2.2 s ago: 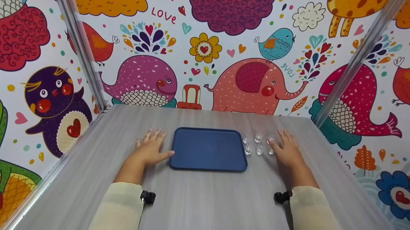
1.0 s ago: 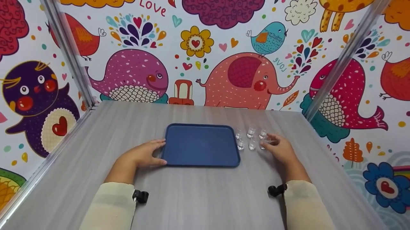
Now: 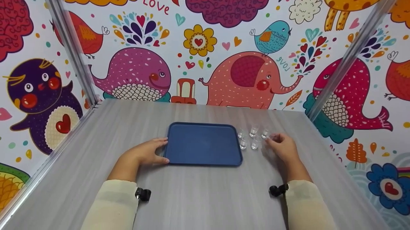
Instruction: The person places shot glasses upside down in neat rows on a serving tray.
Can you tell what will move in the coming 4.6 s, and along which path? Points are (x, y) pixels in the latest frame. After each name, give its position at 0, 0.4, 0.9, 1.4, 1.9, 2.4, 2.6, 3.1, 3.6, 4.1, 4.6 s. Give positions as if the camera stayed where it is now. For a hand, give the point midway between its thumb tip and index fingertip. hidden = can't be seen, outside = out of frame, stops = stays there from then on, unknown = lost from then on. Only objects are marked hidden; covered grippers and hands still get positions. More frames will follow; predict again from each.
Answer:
clear shot glass: (270, 139) (265, 134) (241, 129) (210, 128) (194, 130) (183, 140) (183, 141) (184, 152) (185, 155) stops
right hand: (266, 142) (262, 137) (238, 134) (208, 135) (192, 140) (184, 143) (183, 141) (184, 151) (182, 154) (200, 144) (231, 134)

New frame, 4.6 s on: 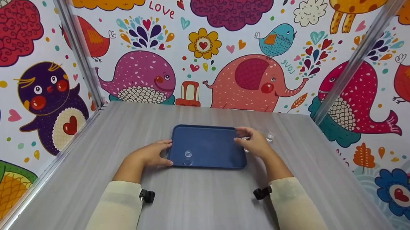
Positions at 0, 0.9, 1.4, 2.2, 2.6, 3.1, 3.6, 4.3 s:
clear shot glass: (270, 137) (270, 137) (271, 136) (269, 137) (271, 134) (264, 127) (238, 125) (212, 127)
right hand: (235, 137) (271, 129) (272, 136) (268, 142) (270, 135) (263, 131) (236, 130) (210, 135)

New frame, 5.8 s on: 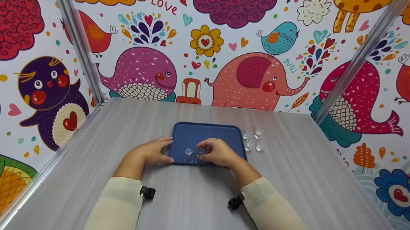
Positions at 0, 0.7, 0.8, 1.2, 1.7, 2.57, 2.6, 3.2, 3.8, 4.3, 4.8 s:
clear shot glass: (259, 146) (259, 146) (259, 146) (259, 146) (259, 146) (260, 146) (260, 146) (261, 139) (255, 133) (233, 132) (219, 131)
right hand: (198, 156) (217, 143) (221, 143) (239, 138) (256, 134) (259, 148) (259, 149) (260, 143) (253, 136) (231, 137) (216, 137)

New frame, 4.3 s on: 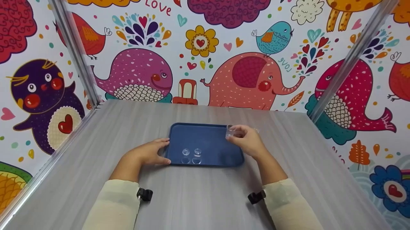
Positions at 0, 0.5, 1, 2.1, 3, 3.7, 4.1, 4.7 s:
clear shot glass: (230, 132) (216, 131) (211, 134) (208, 155) stops
right hand: (228, 137) (213, 138) (212, 140) (207, 152) (221, 140) (255, 126) (258, 131) (254, 136)

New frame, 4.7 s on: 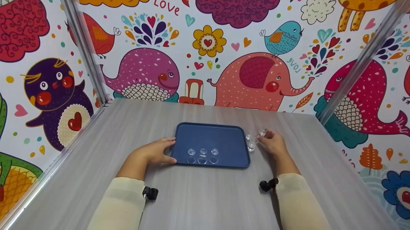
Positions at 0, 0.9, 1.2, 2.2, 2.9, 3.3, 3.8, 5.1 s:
clear shot glass: (262, 134) (263, 132) (264, 129) (239, 133) (229, 136) (230, 145) (227, 150) (225, 158)
right hand: (261, 137) (262, 135) (262, 132) (237, 139) (230, 143) (229, 143) (226, 149) (243, 139)

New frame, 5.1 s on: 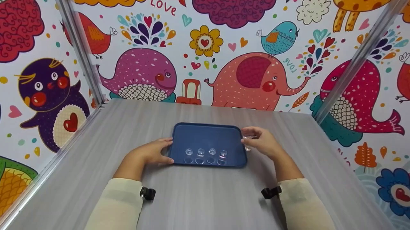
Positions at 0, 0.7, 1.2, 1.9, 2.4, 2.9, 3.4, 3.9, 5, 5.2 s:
clear shot glass: (248, 148) (248, 148) (249, 145) (248, 142) (243, 140) (238, 136) (235, 142) (234, 152) (233, 158) (233, 158)
right hand: (241, 139) (250, 142) (247, 149) (246, 147) (239, 146) (238, 143) (236, 143) (233, 151) (240, 143) (243, 142)

